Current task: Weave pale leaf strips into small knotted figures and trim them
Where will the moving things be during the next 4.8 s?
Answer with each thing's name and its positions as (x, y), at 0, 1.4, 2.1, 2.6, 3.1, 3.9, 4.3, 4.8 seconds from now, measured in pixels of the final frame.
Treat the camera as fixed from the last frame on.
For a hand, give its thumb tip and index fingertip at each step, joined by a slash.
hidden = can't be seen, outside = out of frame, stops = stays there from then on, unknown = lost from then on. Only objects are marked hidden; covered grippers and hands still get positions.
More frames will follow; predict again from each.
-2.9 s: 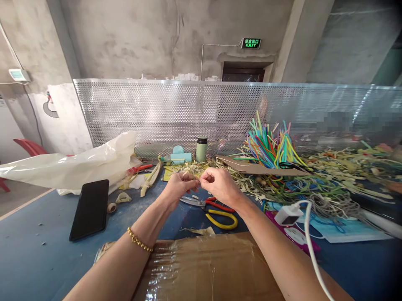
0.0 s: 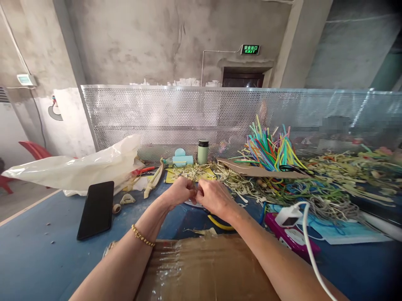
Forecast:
scissors with red and yellow handles: (215, 212) (215, 212) (215, 212) (215, 212) (215, 212) (233, 212) (232, 215) (232, 215)
left hand: (196, 195)/(196, 196) (200, 195)/(197, 196) (200, 192)/(196, 194) (201, 190)/(197, 192) (200, 190)/(197, 191) (201, 188)/(197, 189) (201, 187)/(198, 189) (201, 182)/(197, 187)
right hand: (202, 191)/(201, 194) (202, 193)/(203, 194) (201, 191)/(201, 193) (200, 185)/(201, 189) (204, 179)/(206, 188) (226, 199)/(225, 197) (199, 182)/(201, 187) (200, 184)/(201, 190)

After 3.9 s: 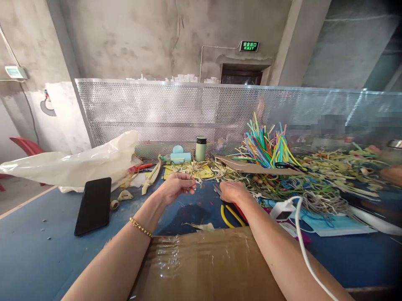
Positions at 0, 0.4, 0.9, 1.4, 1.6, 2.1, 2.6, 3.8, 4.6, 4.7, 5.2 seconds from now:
right hand: (222, 194)/(221, 192) (196, 178)/(197, 183) (197, 180)/(198, 186) (196, 174)/(199, 181) (197, 172)/(208, 183) (200, 177)/(198, 180) (200, 178)/(200, 181) (203, 175)/(208, 182) (200, 179)/(205, 186) stops

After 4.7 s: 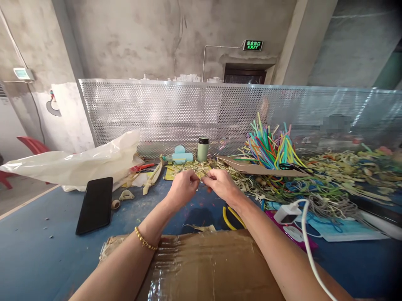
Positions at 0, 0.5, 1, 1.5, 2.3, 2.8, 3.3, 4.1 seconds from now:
small woven pale leaf figure: (200, 178) (201, 177) (201, 175) (201, 170) (202, 176) stops
left hand: (196, 182)/(197, 185) (197, 182)/(197, 184) (195, 181)/(196, 182) (200, 171)/(198, 179) (197, 179)/(197, 184) (198, 181)/(200, 187) stops
right hand: (202, 179)/(207, 186) (202, 181)/(208, 184) (204, 176)/(209, 182) (204, 173)/(207, 177) (202, 179)/(206, 183) stops

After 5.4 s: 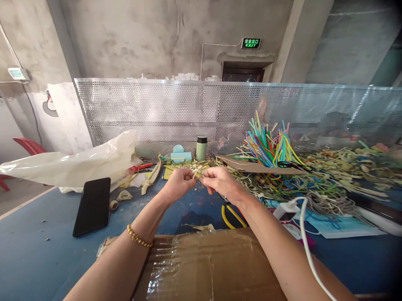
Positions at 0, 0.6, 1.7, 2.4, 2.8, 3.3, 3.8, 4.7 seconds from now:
left hand: (198, 182)/(194, 182) (201, 172)/(196, 179) (200, 176)/(196, 185) (201, 176)/(196, 181) (200, 174)/(195, 180) (200, 175)/(196, 183) (201, 177)/(197, 182) (193, 184)/(191, 188)
right hand: (202, 182)/(208, 187) (196, 178)/(200, 185) (200, 182)/(201, 187) (199, 179)/(201, 185) (198, 181)/(202, 187) (194, 180)/(200, 186) (199, 179)/(202, 185) (199, 182)/(199, 183)

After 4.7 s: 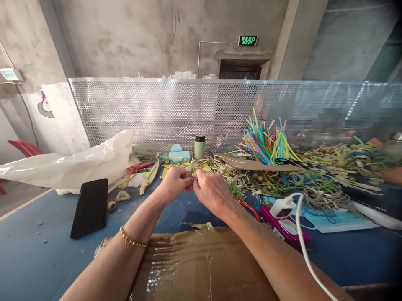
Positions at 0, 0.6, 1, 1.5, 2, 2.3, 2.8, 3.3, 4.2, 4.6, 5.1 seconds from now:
left hand: (190, 183)/(189, 187) (194, 179)/(193, 181) (192, 180)/(191, 181) (194, 179)/(190, 174) (198, 179)/(194, 179) (190, 173)/(193, 173) (197, 178)/(193, 181) (198, 180)/(191, 186) (195, 176)/(192, 179) (197, 172)/(192, 179) (194, 176)/(187, 182)
right hand: (197, 180)/(196, 182) (199, 179)/(200, 182) (199, 175)/(200, 177) (197, 176)/(199, 180) (197, 173)/(199, 175) (202, 176)/(205, 180) (198, 176)/(200, 182) (194, 173)/(202, 177) (195, 172)/(200, 181) (194, 180)/(199, 187) (201, 177)/(203, 185)

